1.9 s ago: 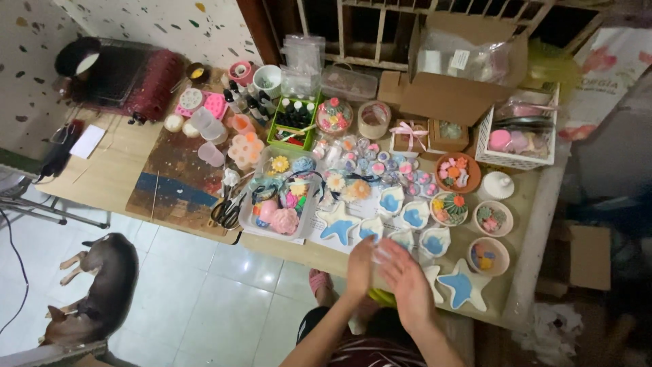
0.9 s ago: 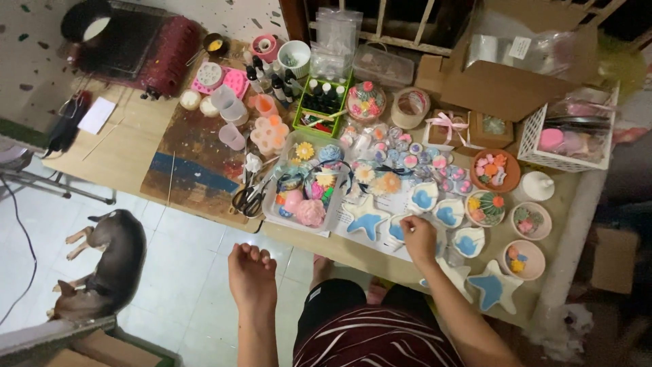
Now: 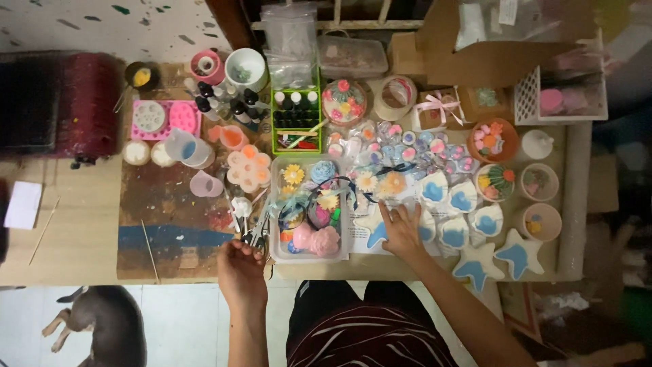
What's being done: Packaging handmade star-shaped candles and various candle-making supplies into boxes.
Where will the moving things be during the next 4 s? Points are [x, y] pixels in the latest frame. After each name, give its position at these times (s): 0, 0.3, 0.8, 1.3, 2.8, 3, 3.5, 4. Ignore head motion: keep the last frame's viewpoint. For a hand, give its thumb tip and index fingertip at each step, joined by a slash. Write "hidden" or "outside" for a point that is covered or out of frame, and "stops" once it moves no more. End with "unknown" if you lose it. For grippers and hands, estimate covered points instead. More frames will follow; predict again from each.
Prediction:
left hand: [226, 244]/[236, 249] [225, 243]/[236, 248] [212, 236]/[228, 219] [204, 232]/[216, 210] [239, 210]/[252, 201] [324, 224]/[330, 233] [367, 239]/[371, 218] [310, 222]/[321, 218]
right hand: [386, 245]/[384, 201] [386, 244]/[383, 203] [385, 242]/[396, 214] [393, 249]/[410, 223] [402, 249]/[422, 232] [401, 246]/[419, 217] [406, 253]/[404, 226] [540, 48]/[493, 77]

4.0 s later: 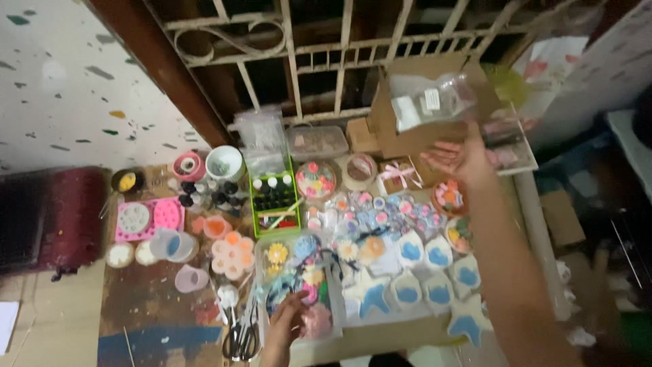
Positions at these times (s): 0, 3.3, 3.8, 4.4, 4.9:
large cardboard box of plastic bags: [433, 107] hidden hidden [127, 297] outside
small cardboard box of supplies: [361, 135] [359, 304] outside outside [123, 325]
left hand: [297, 300]/[308, 294] [359, 358]/[317, 304] outside [172, 337]/[151, 321] [153, 342]/[129, 328]

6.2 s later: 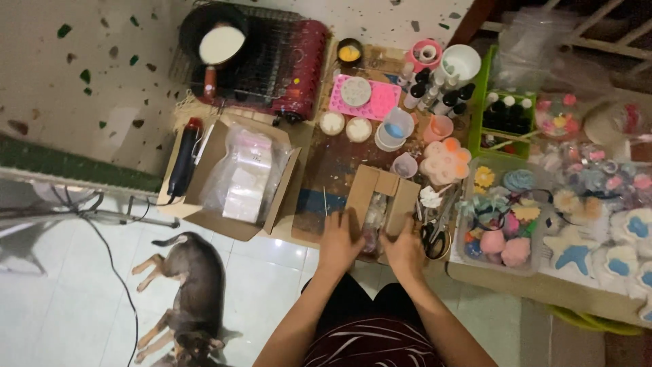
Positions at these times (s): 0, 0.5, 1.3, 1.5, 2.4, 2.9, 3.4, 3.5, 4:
small cardboard box of supplies: [379, 209] [361, 221] [365, 224] [372, 221] [364, 228] stops
left hand: [363, 240]/[344, 210] [333, 206]/[335, 190] [346, 267]/[334, 200] [347, 266]/[338, 204] [333, 259]/[336, 202] stops
right hand: [382, 233]/[409, 216] [366, 251]/[364, 246] [403, 217]/[410, 206] [428, 216]/[430, 210] [401, 233]/[406, 222] stops

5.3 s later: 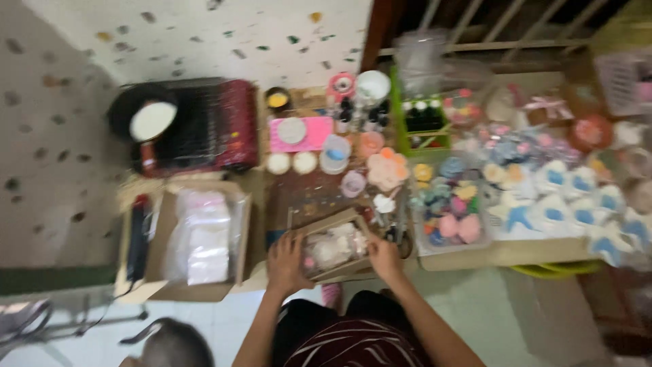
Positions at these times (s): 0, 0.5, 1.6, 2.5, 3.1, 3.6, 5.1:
small clear cup of white beads: hidden hidden hidden [304, 211] [285, 183] stops
clear round plastic lid: hidden hidden hidden [303, 207] [297, 173] [360, 190] hidden
left hand: [310, 288]/[302, 233] [311, 285]/[302, 227] [317, 292]/[300, 229] [316, 229]/[293, 195] [296, 193]/[281, 174] [296, 204]/[281, 182] [232, 279]/[226, 248]
right hand: [370, 243]/[369, 236] [367, 241]/[367, 230] [372, 240]/[373, 226] [320, 201]/[320, 200] [310, 175]/[313, 174] [374, 198]/[376, 196] [349, 245]/[351, 240]

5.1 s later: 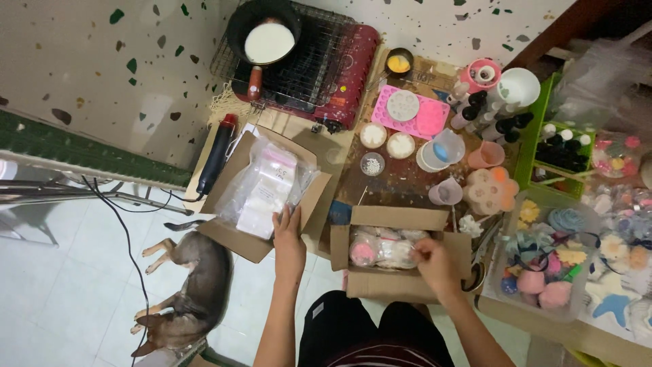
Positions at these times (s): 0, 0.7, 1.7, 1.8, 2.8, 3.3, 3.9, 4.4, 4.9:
small clear cup of white flower pieces: [410, 253] [408, 274] [386, 228] [397, 241] [357, 177] [397, 176] stops
small clear cup of pink pieces: [363, 252] [363, 252] [363, 252] [363, 252] [363, 252] [363, 252] [363, 252] [365, 254] [398, 263]
clear round plastic lid: hidden [414, 274] [468, 261] [458, 271] [446, 184] [437, 176] [340, 152] hidden hidden
left hand: [292, 238]/[298, 206] [406, 300]/[417, 246] [394, 257]/[402, 213] [395, 259]/[403, 215] [366, 190]/[352, 163] [385, 177]/[401, 157] [327, 235]/[326, 225] [345, 248]/[343, 243] [397, 285]/[396, 242]
right hand: [413, 253]/[417, 248] [435, 270]/[437, 264] [498, 276]/[497, 266] [487, 279]/[486, 267] [449, 196]/[454, 192] [442, 187]/[447, 184] [357, 160]/[352, 154] [372, 257]/[378, 254] [410, 278]/[414, 260]

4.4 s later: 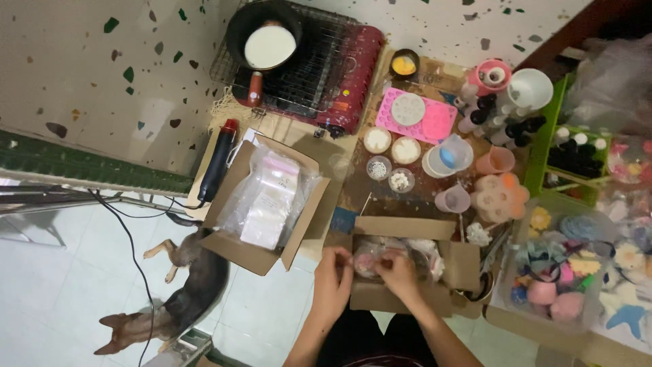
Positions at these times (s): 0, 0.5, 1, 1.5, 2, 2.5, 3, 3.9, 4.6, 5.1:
small clear cup of pink pieces: [367, 263] [402, 284] [426, 317] [416, 284] [419, 192] [426, 199] [435, 202] [434, 196] stops
small clear lidded cup of white pieces: hidden hidden hidden hidden hidden hidden hidden hidden [388, 265] [391, 278]
clear round plastic lid: hidden [400, 277] [427, 306] [433, 239] [446, 200] [453, 200] hidden hidden hidden hidden
pale pink measuring cup: [453, 200] [453, 200] [453, 200] [453, 200] [453, 200] [453, 200] [470, 177] stops
left hand: [346, 261]/[343, 256] [399, 302]/[398, 257] [416, 334]/[430, 287] [410, 306]/[426, 256] [413, 210]/[428, 180] [424, 191]/[427, 188] [422, 197]/[427, 193] [390, 178]/[395, 175] [325, 243]/[327, 251] [385, 306]/[386, 254]
right hand: [375, 266]/[381, 262] [412, 297]/[416, 278] [455, 322]/[462, 314] [431, 257]/[428, 249] [439, 182]/[441, 179] [460, 199]/[469, 193] [479, 177]/[485, 179] [449, 262]/[450, 259] [374, 262]/[379, 254] [411, 291]/[410, 293]

